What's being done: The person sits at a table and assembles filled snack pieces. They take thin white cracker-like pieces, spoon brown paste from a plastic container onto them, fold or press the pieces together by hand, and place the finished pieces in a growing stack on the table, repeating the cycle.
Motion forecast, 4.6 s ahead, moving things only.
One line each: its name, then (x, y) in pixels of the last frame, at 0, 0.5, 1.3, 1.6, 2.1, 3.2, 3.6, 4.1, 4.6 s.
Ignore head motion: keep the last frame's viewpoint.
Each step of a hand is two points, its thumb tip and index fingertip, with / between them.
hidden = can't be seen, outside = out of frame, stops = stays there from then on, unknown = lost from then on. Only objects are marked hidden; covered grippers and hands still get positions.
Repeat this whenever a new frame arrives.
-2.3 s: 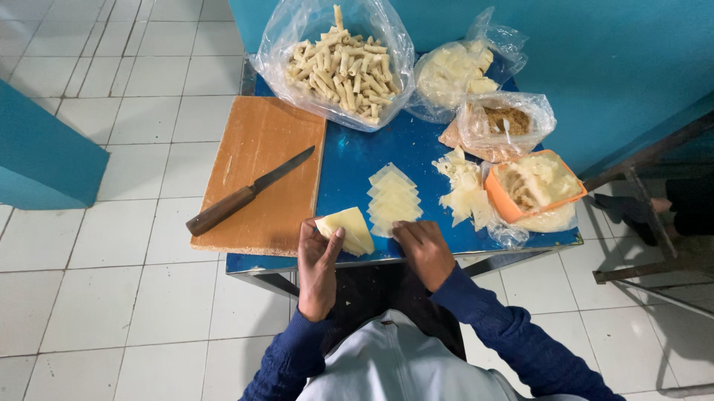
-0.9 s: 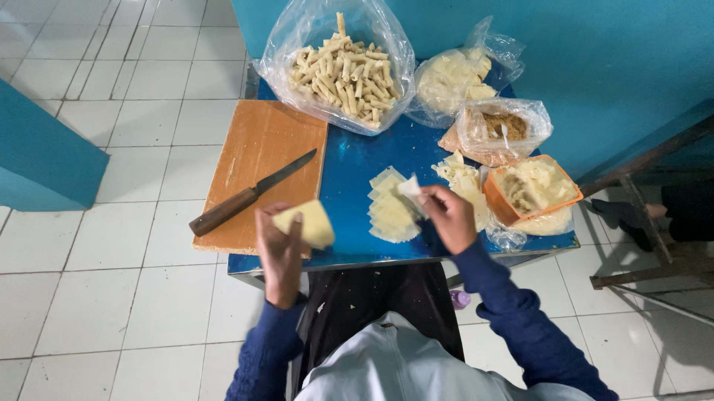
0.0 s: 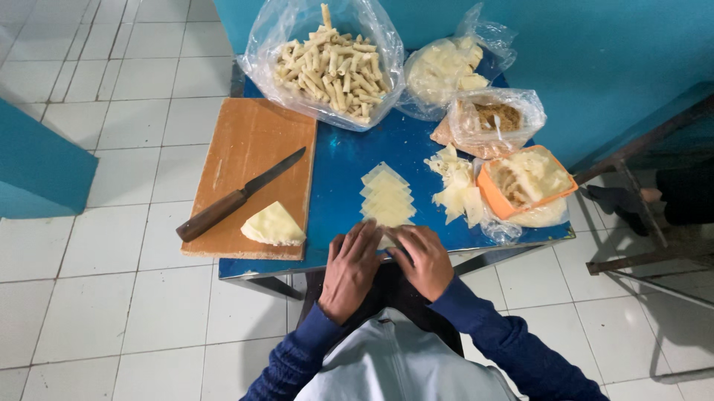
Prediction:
left hand: (380, 257)/(379, 229) (385, 263)/(381, 234) (388, 262)/(384, 233) (383, 255)/(374, 222) (386, 257)/(373, 223) (393, 247)/(377, 225) (385, 225)/(372, 191) stops
right hand: (392, 249)/(389, 230) (499, 222)/(521, 190) (487, 204)/(519, 183) (423, 223)/(398, 207) (419, 222)/(392, 203) (428, 202)/(395, 181) (422, 204)/(386, 184) (420, 198)/(379, 186) (422, 175)/(384, 167)

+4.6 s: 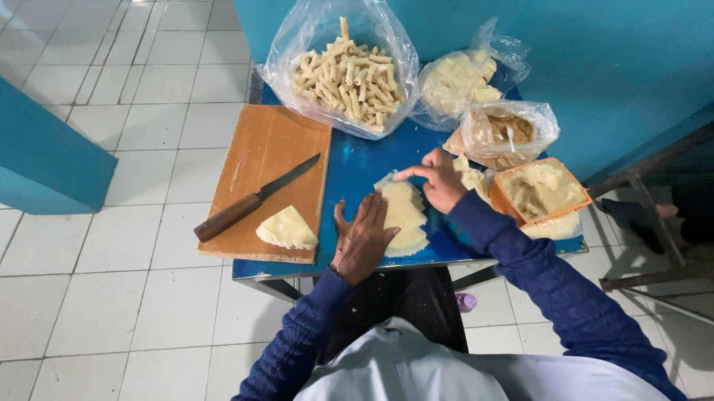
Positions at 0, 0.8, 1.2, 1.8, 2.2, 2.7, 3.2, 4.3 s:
small white plastic spoon: (511, 134) (511, 134) (511, 134) (511, 134) (517, 134) (522, 134) (528, 131) (422, 228)
left hand: (397, 230)/(384, 199) (397, 227)/(384, 199) (398, 227)/(383, 201) (395, 221)/(382, 201) (379, 229)/(374, 209) (382, 253)/(368, 243) (380, 249)/(375, 248) (380, 243)/(373, 232)
right hand: (432, 184)/(396, 175) (422, 186)/(385, 179) (426, 181)/(392, 168) (463, 170)/(439, 157) (512, 141)/(508, 136) (539, 129)/(531, 129) (553, 131)/(544, 129) (443, 226)/(435, 225)

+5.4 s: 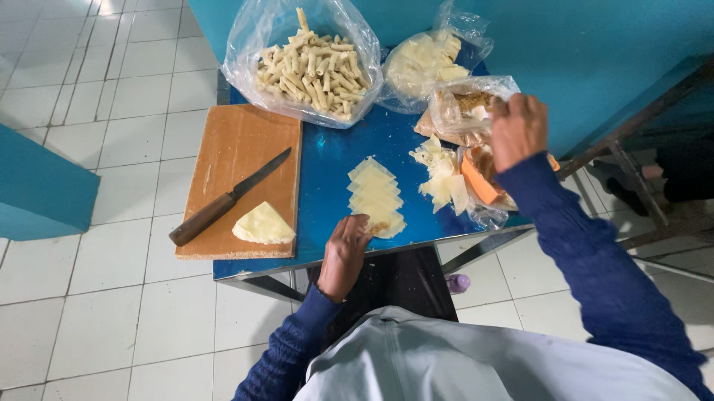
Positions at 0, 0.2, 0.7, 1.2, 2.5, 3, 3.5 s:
left hand: (368, 235)/(365, 220) (367, 231)/(364, 217) (366, 230)/(365, 220) (369, 230)/(371, 225) (376, 227)/(371, 221) (373, 224)/(371, 221) (365, 220)/(363, 211)
right hand: (503, 110)/(505, 100) (434, 175)/(429, 164) (411, 228)/(401, 221) (394, 237)/(389, 217) (382, 227)/(384, 223) (384, 224)/(385, 215) (398, 231)/(378, 211)

